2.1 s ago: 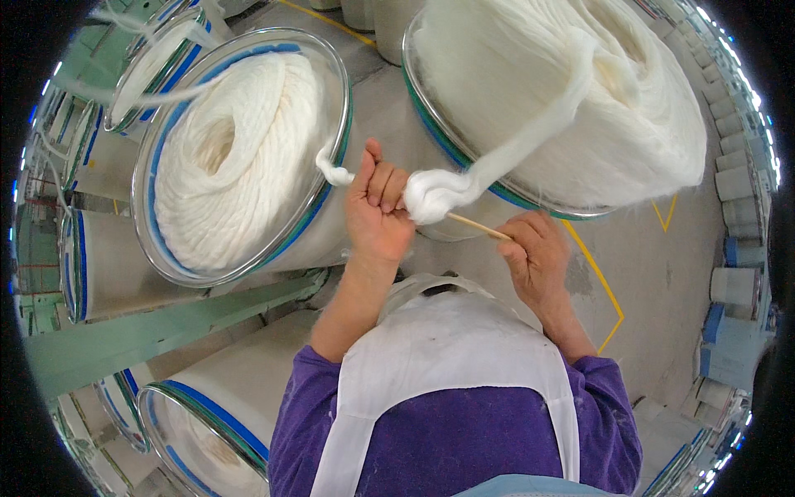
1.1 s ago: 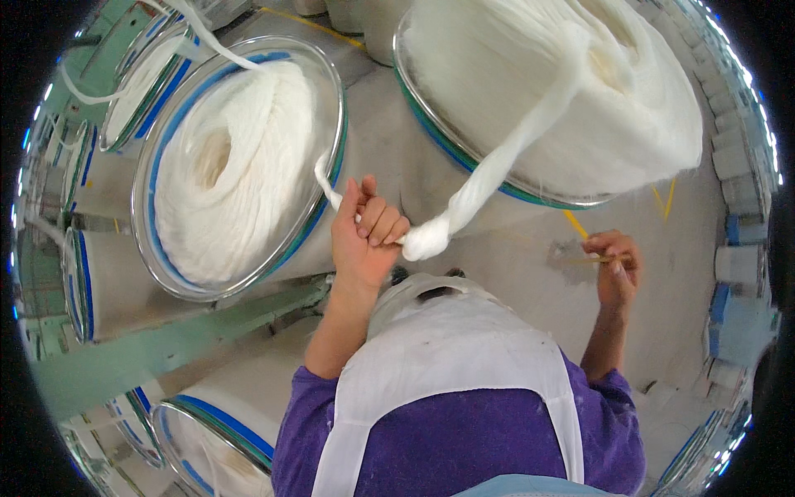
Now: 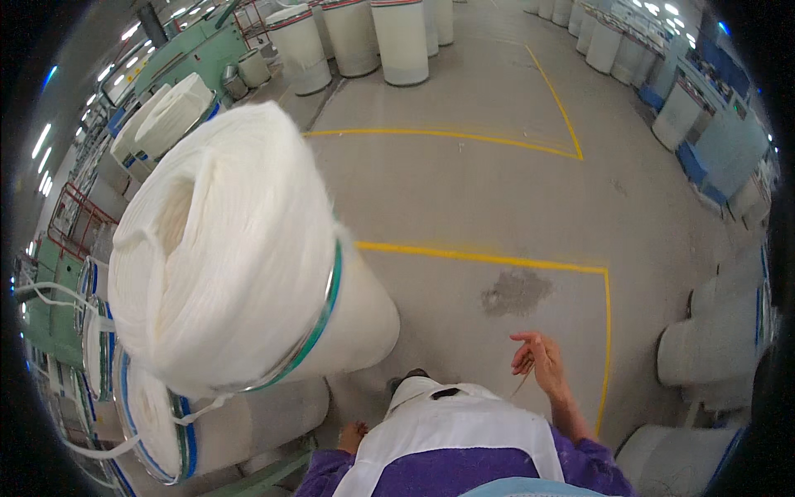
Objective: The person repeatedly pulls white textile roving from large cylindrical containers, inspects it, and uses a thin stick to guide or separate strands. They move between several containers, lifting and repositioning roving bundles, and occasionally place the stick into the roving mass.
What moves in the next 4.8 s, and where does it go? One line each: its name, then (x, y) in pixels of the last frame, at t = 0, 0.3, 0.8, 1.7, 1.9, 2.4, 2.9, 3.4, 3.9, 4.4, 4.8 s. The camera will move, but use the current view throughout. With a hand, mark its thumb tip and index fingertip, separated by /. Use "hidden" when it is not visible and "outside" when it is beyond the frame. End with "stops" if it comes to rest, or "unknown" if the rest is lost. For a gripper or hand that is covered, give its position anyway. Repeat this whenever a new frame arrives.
thin wooden stick: (523, 379) (533, 273) (531, 150) (256, 101) hidden hidden hidden hidden hidden hidden hidden
large can heaped with white roving: (180, 124) (180, 124) (180, 124) (180, 124) (180, 124) (160, 137) (137, 161) (135, 157) (144, 150) (147, 158) (136, 180)
leading end of white roving: hidden hidden hidden (192, 97) (192, 97) hidden hidden hidden (141, 181) (159, 189) (138, 206)
left hand: (352, 411)/(358, 411) (406, 325)/(405, 324) (407, 217)/(405, 221) (346, 252)/(346, 254) (285, 240)/(287, 242) (283, 281)/(289, 283) (198, 268)/(200, 271) (145, 185)/(149, 183) (145, 183)/(146, 181) (143, 210)/(140, 213) (142, 222)/(133, 222)
right hand: (535, 336)/(512, 341) (544, 240)/(519, 255) (536, 127)/(524, 134) (240, 95)/(243, 105) (207, 111)/(210, 115) (205, 131)/(206, 130) (173, 154)/(177, 151) (152, 192)/(152, 182) (150, 175)/(153, 177) (187, 168)/(189, 167) (193, 151)/(195, 151)

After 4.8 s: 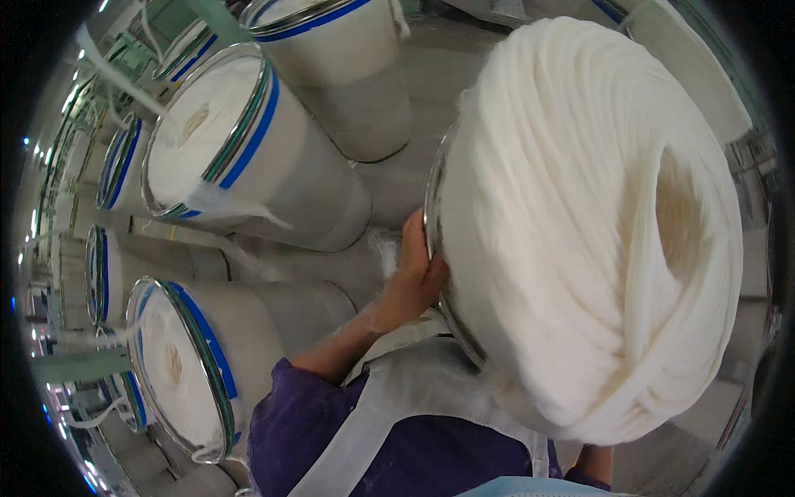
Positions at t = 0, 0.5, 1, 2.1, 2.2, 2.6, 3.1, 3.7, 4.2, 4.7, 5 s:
thin wooden stick: hidden hidden (371, 264) hidden hidden hidden (432, 286) hidden hidden hidden hidden
large can heaped with white roving: (578, 236) (579, 188) (525, 176) (522, 114) (518, 111) (512, 114) stops
leading end of white roving: (475, 277) (391, 166) (313, 75) (421, 70) (421, 70) (406, 123) (457, 154) (332, 135) (401, 186) (415, 205) (481, 166)
left hand: (439, 260)/(435, 214) (457, 119)/(453, 87) (395, 49)/(404, 45) (417, 132)/(410, 109) (438, 133)/(421, 112) (394, 157)/(421, 152) (447, 165)/(470, 180) (250, 157)/(272, 160) (312, 218)/(330, 208) (306, 233)/(319, 225) (245, 198)/(223, 205)
right hand: (598, 390)/(603, 376) (594, 317)/(590, 321) (370, 247)/(382, 212) (531, 211)/(534, 202) (525, 211)/(527, 203) (450, 230)/(450, 218) (395, 252)/(402, 256) (444, 299)/(450, 315) (443, 291)/(444, 287) (430, 293)/(430, 288) (434, 299)/(441, 290)

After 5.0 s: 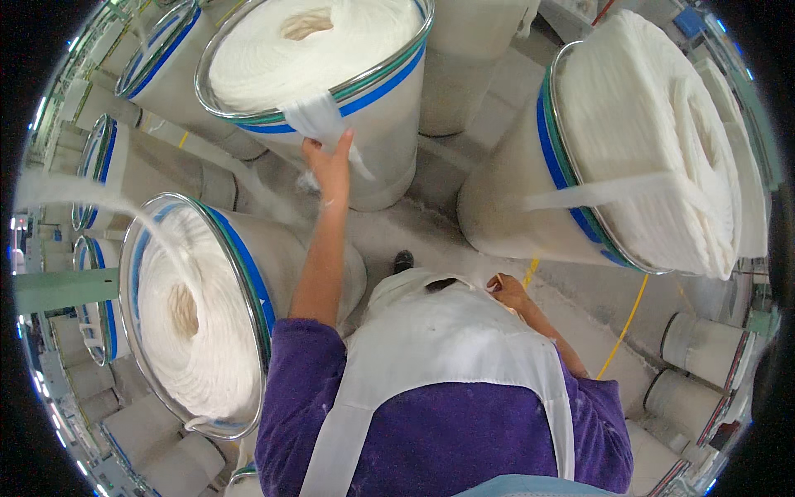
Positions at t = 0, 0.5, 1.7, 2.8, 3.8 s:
thin wooden stick: hidden hidden (513, 240) (521, 203) (485, 132)
leading end of white roving: (584, 195) (584, 195) (585, 233) (576, 225) (537, 232)
tail end of white roving: (323, 124) (362, 155) (382, 156) (375, 145) (369, 151)
left hand: (347, 132)/(308, 130) (387, 183)/(404, 192) (456, 192)/(464, 177) (470, 191)/(472, 161) (495, 226)/(493, 218)
right hand: (485, 294)/(491, 287) (494, 281)/(500, 268) (473, 217)/(481, 198) (513, 190)/(506, 190) (477, 143)/(464, 119)

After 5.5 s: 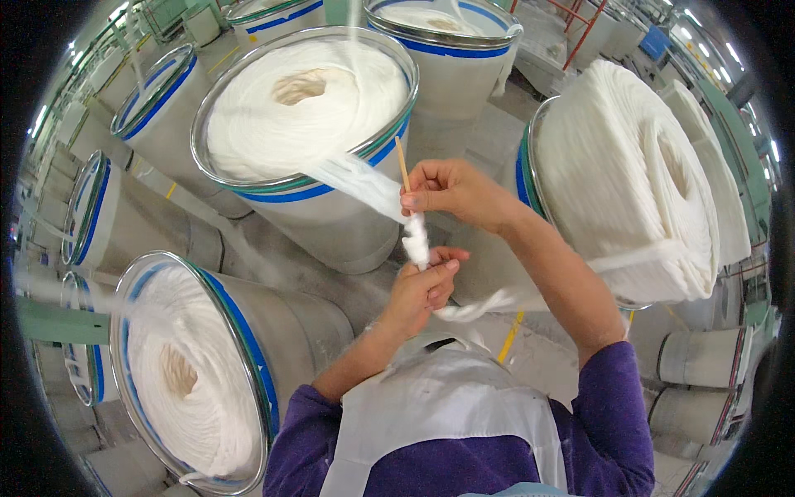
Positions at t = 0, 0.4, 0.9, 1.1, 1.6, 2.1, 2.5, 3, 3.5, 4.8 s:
thin wooden stick: (407, 186) (450, 121) (581, 296) (603, 340) (607, 394) (654, 384) (693, 344) hidden hidden hidden
large can heaped with white roving: hidden hidden hidden hidden (668, 226) (668, 226) (679, 212) (683, 211) (674, 190) (607, 93)
leading end of white roving: (484, 304) (482, 306) (477, 296) (520, 300) (520, 300) hidden hidden hidden hidden hidden
tail end of white roving: (373, 189) (367, 200) (346, 198) (369, 185) (517, 258) hidden hidden hidden hidden hidden
left hand: (446, 255)/(464, 260) (435, 261)/(461, 281) (346, 234)/(362, 225) (311, 239)/(331, 234) (461, 331)/(461, 336) (651, 297)/(654, 286) (695, 232)/(690, 231) (694, 246)/(689, 249) (696, 246)/(693, 245) (652, 143)/(651, 152)
right hand: (405, 202)/(403, 200) (476, 77)/(455, 78) (529, 303)/(525, 292) (591, 326)/(588, 311) (607, 394)/(607, 384) (654, 382)/(652, 378) (693, 340)/(691, 336) (712, 279)/(709, 275) (710, 245)/(706, 237) (660, 117)/(658, 120)

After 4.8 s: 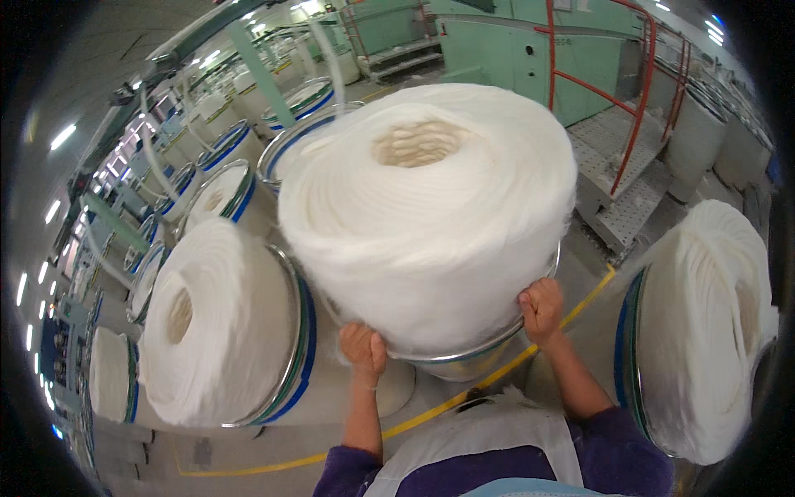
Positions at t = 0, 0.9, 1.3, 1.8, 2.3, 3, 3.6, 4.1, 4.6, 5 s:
thin wooden stick: hidden (682, 107) (658, 110) (603, 85) (543, 101) hidden hidden (355, 108) (399, 130) (412, 160)
tail end of white roving: hidden hidden hidden hidden (335, 238) (335, 238) (354, 241) (388, 213) (409, 199) (407, 197)
left hand: (377, 333)/(376, 346) (441, 346)/(425, 345) (497, 373)/(489, 382) (528, 269)/(524, 277) (485, 219)/(482, 223) (352, 184)/(337, 199) (357, 179)/(356, 184) (398, 148)/(395, 154) (454, 160)/(454, 167) (449, 163)/(446, 171)
right hand: (520, 295)/(527, 301) (692, 122)/(680, 128) (676, 100)/(671, 103) (617, 56)/(624, 68) (543, 107)/(541, 103) (390, 94)/(386, 101) (379, 158)/(384, 162) (356, 121)/(356, 137) (411, 122)/(412, 136) (426, 150)/(423, 154)

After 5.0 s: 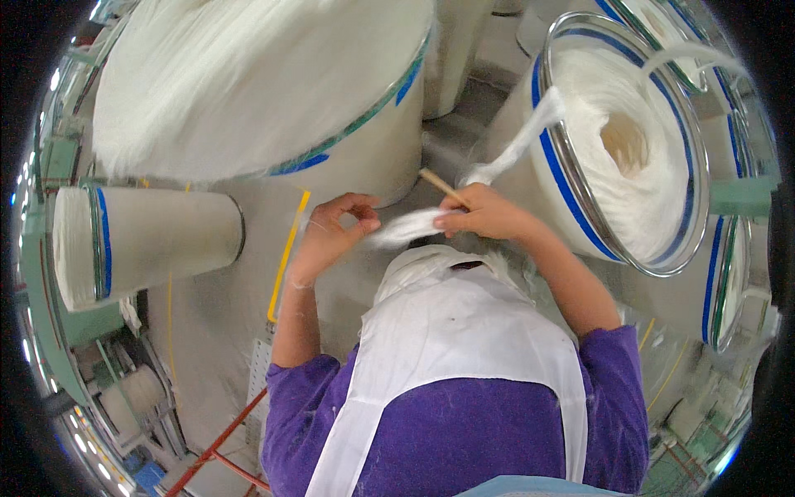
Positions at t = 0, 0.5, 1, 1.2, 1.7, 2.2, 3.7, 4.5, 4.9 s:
thin wooden stick: (445, 189) (520, 199) (543, 235) (556, 240) (563, 224) (542, 231) (571, 270) (576, 173) (547, 146)
tail end of white roving: (466, 193) (484, 185) (501, 190) (505, 188) (515, 173) (512, 182) (495, 214) (516, 112) (514, 107)
leading end of white roving: (434, 31) (434, 31) outside (462, 34) (449, 146) (479, 153) (492, 104) (485, 110) (496, 107)
left hand: (373, 223)/(374, 208) (479, 153)/(486, 147) (484, 19)/(458, 14) (485, 63)/(502, 70) (457, 185)/(469, 183) (496, 214)/(504, 214) (523, 210)/(529, 184) (524, 241)/(526, 231) (522, 239)/(528, 228)
right hand: (434, 226)/(446, 229) (492, 213)/(490, 223) (517, 245)/(507, 244) (528, 246)/(517, 245) (535, 224)/(519, 223) (503, 247)/(512, 217) (585, 174)/(531, 185) (560, 227)/(544, 193) (540, 211)/(537, 181)

